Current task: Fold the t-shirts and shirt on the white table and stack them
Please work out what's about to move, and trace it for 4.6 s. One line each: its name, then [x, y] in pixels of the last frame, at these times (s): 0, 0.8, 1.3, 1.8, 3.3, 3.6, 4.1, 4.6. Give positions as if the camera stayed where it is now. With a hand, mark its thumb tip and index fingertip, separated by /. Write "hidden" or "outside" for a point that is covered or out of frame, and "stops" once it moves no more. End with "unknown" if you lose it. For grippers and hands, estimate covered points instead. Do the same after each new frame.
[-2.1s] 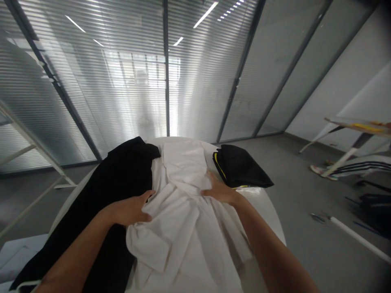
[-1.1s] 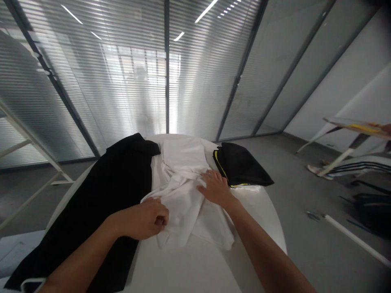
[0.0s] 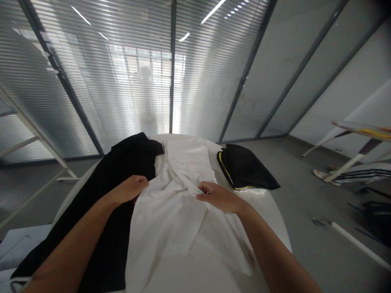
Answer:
white t-shirt: [182, 205] [182, 207] [182, 205] [183, 196] [182, 205] [181, 205] [179, 206] [180, 208]
left hand: [151, 185]/[146, 193] [169, 194]/[172, 190] [178, 208]/[177, 208] [198, 252]/[193, 248] [168, 190]/[169, 191] [162, 179]/[162, 174] [160, 186]/[161, 185] [158, 181]/[157, 187]
right hand: [197, 196]/[199, 197] [193, 200]/[191, 174] [208, 210]/[192, 187] [221, 180]/[213, 171] [172, 254]/[154, 226] [179, 245]/[176, 234] [179, 261]/[179, 255] [174, 271]/[174, 267]

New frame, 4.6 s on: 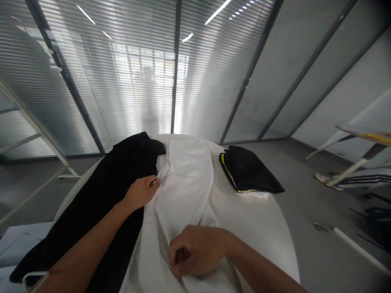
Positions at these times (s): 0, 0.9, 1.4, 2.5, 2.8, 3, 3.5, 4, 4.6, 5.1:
left hand: [160, 182]/[158, 188] [156, 187]/[156, 173] [159, 186]/[160, 176] [154, 292]/[162, 271] outside [173, 258]/[162, 259] [176, 204]/[173, 205] outside/[204, 281] outside [171, 194]/[172, 185]
right hand: [176, 276]/[176, 271] [167, 275]/[167, 258] [190, 201]/[195, 200] [204, 188]/[209, 192] [207, 191]/[212, 197] [208, 187]/[213, 196] [205, 204]/[213, 209] [209, 202]/[220, 203] [211, 176]/[210, 177] [204, 185]/[205, 170]

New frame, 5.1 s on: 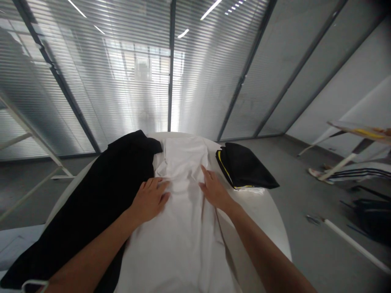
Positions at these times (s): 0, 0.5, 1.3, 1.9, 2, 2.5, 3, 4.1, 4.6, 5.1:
white t-shirt: [180, 212] [180, 210] [182, 213] [183, 214] [183, 213] [183, 217] [184, 217] stops
left hand: [168, 192]/[169, 183] [159, 185]/[155, 182] [162, 197]/[159, 201] [162, 190]/[160, 191] [162, 191]/[159, 194] [162, 193]/[156, 204] [164, 191]/[159, 196] [164, 187]/[159, 190] [162, 192]/[156, 198] [163, 178]/[159, 184]

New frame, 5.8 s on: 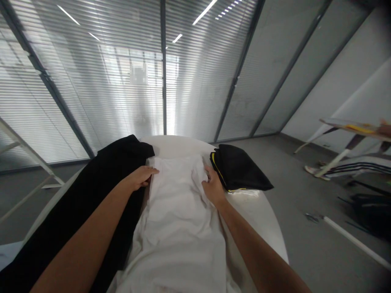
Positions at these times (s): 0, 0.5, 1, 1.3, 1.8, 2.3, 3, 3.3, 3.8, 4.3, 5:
white t-shirt: [178, 223] [178, 224] [179, 221] [178, 222] [176, 228] [176, 230] [176, 230] [177, 230] [177, 231] [177, 230] [173, 221]
left hand: [159, 172]/[156, 174] [156, 174]/[158, 169] [155, 172]/[159, 160] [155, 169]/[156, 160] [151, 174]/[146, 175] [156, 171]/[158, 168] [156, 169]/[157, 168] [156, 171]/[157, 167] [159, 170]/[151, 174] [163, 171]/[156, 165] [158, 158]/[155, 153]
right hand: [204, 182]/[204, 166] [204, 176]/[202, 168] [209, 175]/[208, 163] [207, 174]/[210, 162] [211, 178]/[209, 178] [204, 181]/[202, 175] [205, 176]/[201, 172] [206, 175]/[202, 171] [191, 188]/[190, 177] [197, 182]/[198, 172] [199, 183]/[198, 177]

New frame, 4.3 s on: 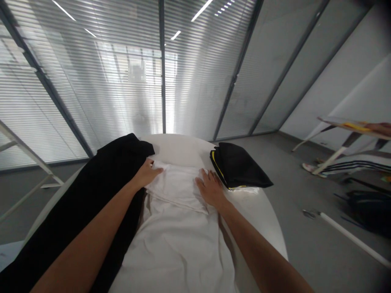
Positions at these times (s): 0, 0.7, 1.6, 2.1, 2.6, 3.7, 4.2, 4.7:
white t-shirt: [178, 228] [175, 219] [173, 220] [173, 218] [172, 226] stops
left hand: [163, 169]/[156, 164] [159, 156]/[156, 151] [150, 161]/[149, 159] [148, 161]/[148, 154] [139, 182]/[145, 179] [166, 174]/[159, 181] [164, 173]/[158, 174] [148, 174]/[144, 177]
right hand: [198, 180]/[199, 170] [200, 181]/[199, 175] [201, 175]/[201, 169] [204, 174]/[203, 166] [210, 179]/[206, 180] [191, 185]/[192, 174] [198, 177]/[200, 175] [202, 178]/[204, 177]

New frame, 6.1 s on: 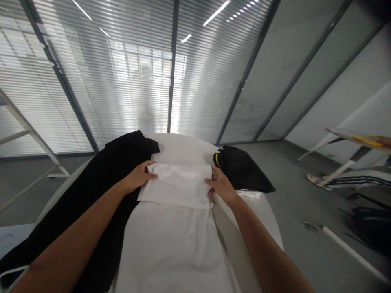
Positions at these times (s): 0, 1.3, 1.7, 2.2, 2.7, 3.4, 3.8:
white t-shirt: [173, 221] [176, 198] [176, 193] stops
left hand: [158, 176]/[158, 165] [157, 177]/[154, 161] [155, 172]/[150, 160] [153, 179]/[154, 174] [153, 188]/[154, 176] [136, 222]/[145, 219] [150, 202]/[145, 206]

